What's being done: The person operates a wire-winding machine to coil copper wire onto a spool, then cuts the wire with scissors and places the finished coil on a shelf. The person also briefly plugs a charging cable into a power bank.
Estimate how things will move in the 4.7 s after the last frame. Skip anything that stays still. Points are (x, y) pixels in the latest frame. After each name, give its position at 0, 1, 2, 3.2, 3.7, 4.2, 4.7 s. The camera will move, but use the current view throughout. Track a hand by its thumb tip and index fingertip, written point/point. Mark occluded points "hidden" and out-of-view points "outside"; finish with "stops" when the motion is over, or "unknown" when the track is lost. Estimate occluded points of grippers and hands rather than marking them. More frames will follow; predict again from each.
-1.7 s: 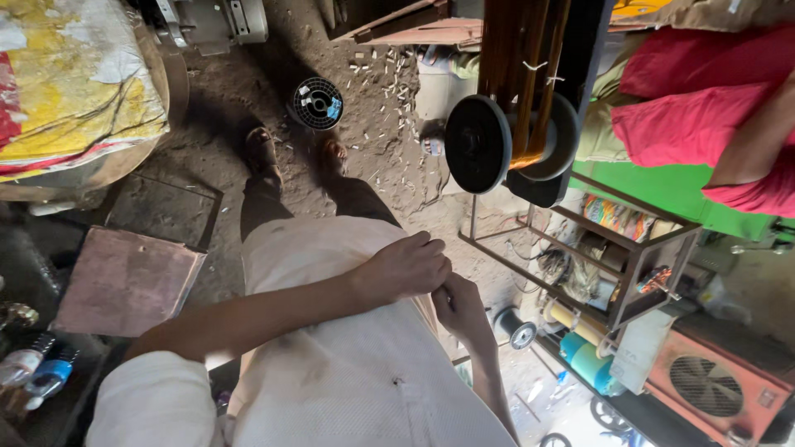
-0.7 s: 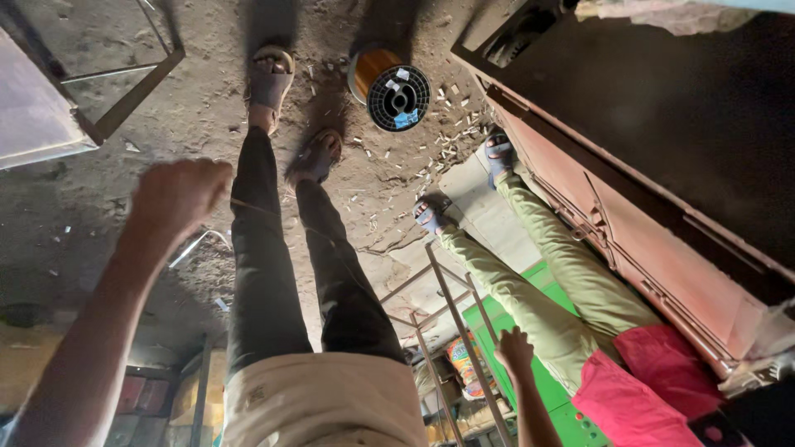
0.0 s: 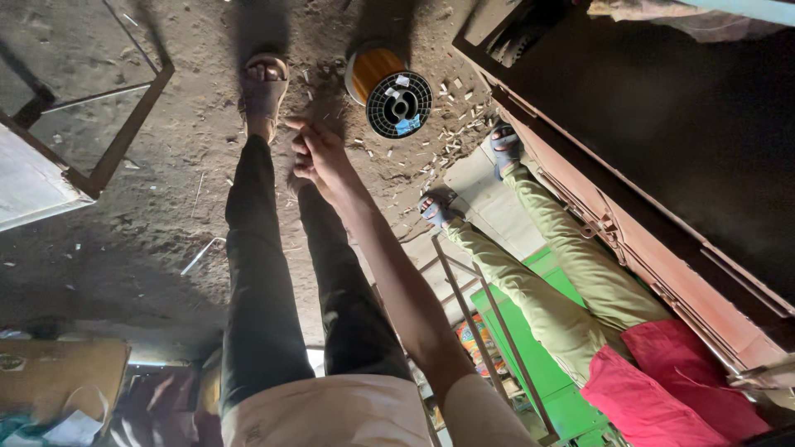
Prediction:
left hand: (212, 393)/(187, 363) (352, 211)/(350, 216) (413, 191)/(427, 162) (394, 78)/(393, 76) (404, 90)/(403, 77) (421, 70)/(422, 54) (452, 79)/(457, 70)
right hand: (299, 129)/(280, 122) (409, 167)/(410, 167) (382, 186)/(374, 191) (466, 79)/(466, 86) (411, 84)/(413, 84) (441, 87)/(439, 86) (463, 76)/(455, 75)

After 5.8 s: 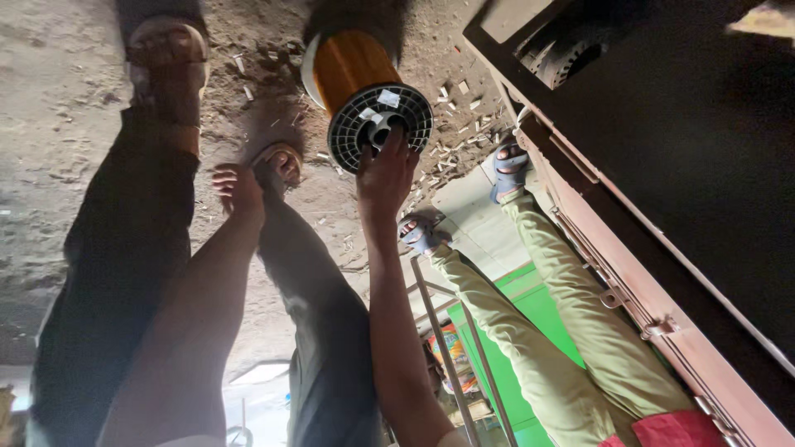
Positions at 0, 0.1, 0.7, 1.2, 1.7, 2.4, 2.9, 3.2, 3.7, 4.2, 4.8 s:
golden copper wire spool with black flange and stickers: (368, 103) (360, 112) (207, 294) hidden hidden hidden hidden hidden hidden hidden hidden
left hand: (243, 193)/(235, 188) (225, 189)/(207, 184) (52, 367)/(47, 338) outside unknown
right hand: (367, 149)/(397, 128) (366, 152)/(389, 135) (266, 272)/(295, 228) outside outside unknown

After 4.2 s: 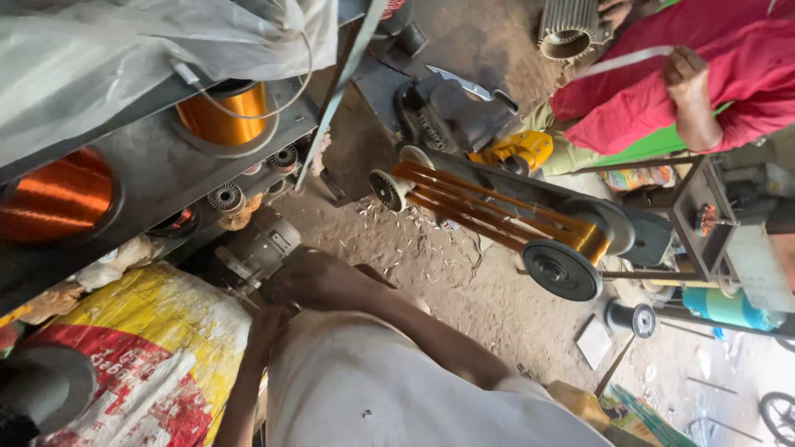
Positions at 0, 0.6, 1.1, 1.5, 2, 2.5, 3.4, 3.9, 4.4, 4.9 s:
coil of copper wire: (497, 209) (497, 209) (497, 209) (589, 218) (558, 210) (532, 204) (469, 170) (436, 148) (418, 114) (436, 143)
winding machine arm with two grey bobbins: (522, 209) (522, 209) (522, 209) (622, 203) (588, 195) (562, 193) (501, 158) (465, 141) (451, 113) (467, 137)
left hand: (284, 300)/(290, 300) (359, 239)/(359, 232) (460, 243)/(453, 229) (621, 267)/(566, 208) (586, 285)/(549, 228) (577, 319)/(552, 262) (522, 303)/(490, 271) (438, 219)/(443, 222) (432, 202)/(434, 216) (460, 217)/(448, 225)
right hand: (291, 293)/(284, 283) outside/(648, 445) (729, 344)/(695, 340) (630, 206)/(630, 175) (610, 194)/(613, 185) (574, 225)/(575, 216) (651, 126)/(653, 125) outside outside (526, 209)/(527, 218)

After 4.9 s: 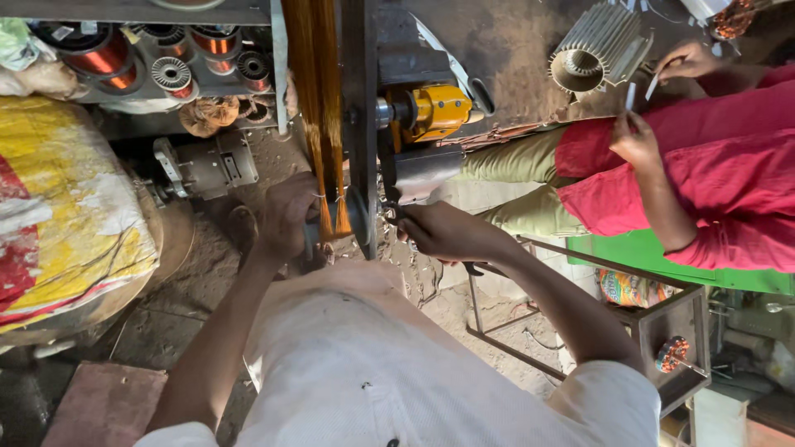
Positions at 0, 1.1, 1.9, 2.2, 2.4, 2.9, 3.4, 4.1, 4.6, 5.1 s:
coil of copper wire: (320, 112) (315, 118) (315, 116) (313, 117) (310, 114) (313, 108) (319, 117) (321, 146) (293, 124) (278, 131)
winding machine arm with two grey bobbins: (358, 118) (360, 123) (358, 124) (353, 126) (352, 126) (356, 117) (365, 115) (380, 149) (338, 33) (344, 130)
metal wrench: (400, 217) (388, 222) (448, 214) (449, 198) (432, 178) (392, 226) (408, 214) (421, 126) outside hidden
left hand: (311, 200)/(304, 208) (327, 215)/(307, 221) (322, 212)/(304, 217) (323, 213)/(306, 216) (319, 215)/(302, 220) (310, 203)/(303, 222) (301, 193)/(314, 220) (245, 80)/(274, 42) (268, 122)/(286, 77) (244, 113)/(270, 80)
right hand: (401, 221)/(407, 234) (383, 216)/(363, 210) (383, 219)/(398, 235) (386, 220)/(398, 233) (386, 218)/(405, 228) (373, 225)/(370, 219) (406, 224)/(400, 221) (405, 118)/(385, 119) outside/(448, 1) (452, 58)/(451, 54)

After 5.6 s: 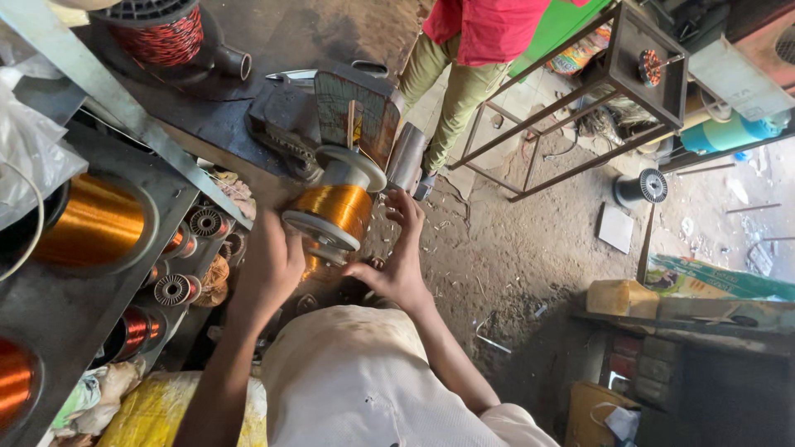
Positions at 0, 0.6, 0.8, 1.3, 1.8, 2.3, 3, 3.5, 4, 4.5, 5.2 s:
coil of copper wire: (329, 217) (354, 244) (373, 257) (383, 259) (348, 271) (346, 289) (299, 363) (279, 403) outside outside outside
left hand: (296, 222)/(289, 204) (328, 243)/(330, 224) (348, 263)/(354, 243) (364, 269)/(356, 249) (328, 266)/(329, 260) (333, 269)/(327, 260) (290, 371)/(222, 353) outside outside outside outside
right hand: (345, 272)/(406, 191) (354, 223)/(390, 182) (362, 208)/(392, 182) (398, 245)/(394, 235) (374, 267)/(371, 245) (356, 283)/(368, 268) (304, 350)/(298, 341) (263, 390)/(232, 399) outside outside outside

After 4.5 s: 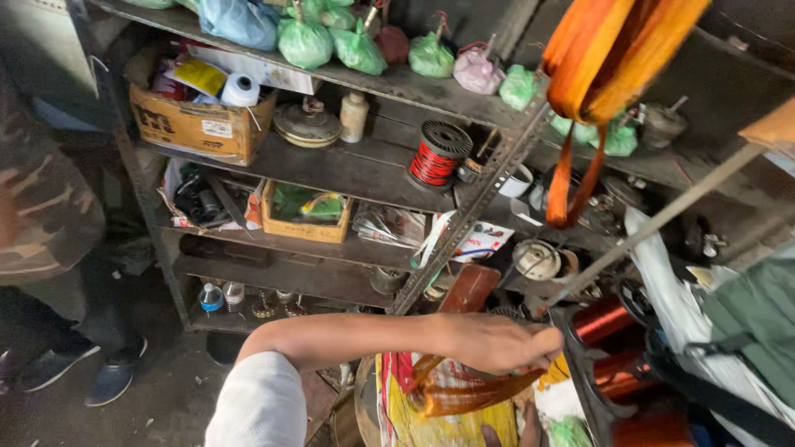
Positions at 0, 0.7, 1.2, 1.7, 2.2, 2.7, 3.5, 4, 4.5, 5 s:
coil of copper wire: (470, 385) (454, 380) (483, 373) (537, 244) (569, 145) (554, 127) (551, 127) (551, 127) (551, 127) (545, 149)
left hand: (539, 368)/(543, 355) (519, 346)/(514, 333) (502, 334)/(502, 299) (518, 251)/(521, 256) (541, 153)/(545, 160) (543, 134)/(542, 137) (535, 136)/(531, 134) (538, 139)/(529, 132) (541, 146)/(530, 128) (564, 98)/(566, 64)
right hand: (501, 405)/(521, 385) (518, 354)/(520, 334) (524, 324)/(506, 333) (604, 167)/(587, 183) (611, 62)/(592, 75) (577, 57)/(572, 64) (573, 75)/(571, 75) (572, 75)/(570, 77) (569, 77)/(565, 87) (563, 91)/(562, 99)

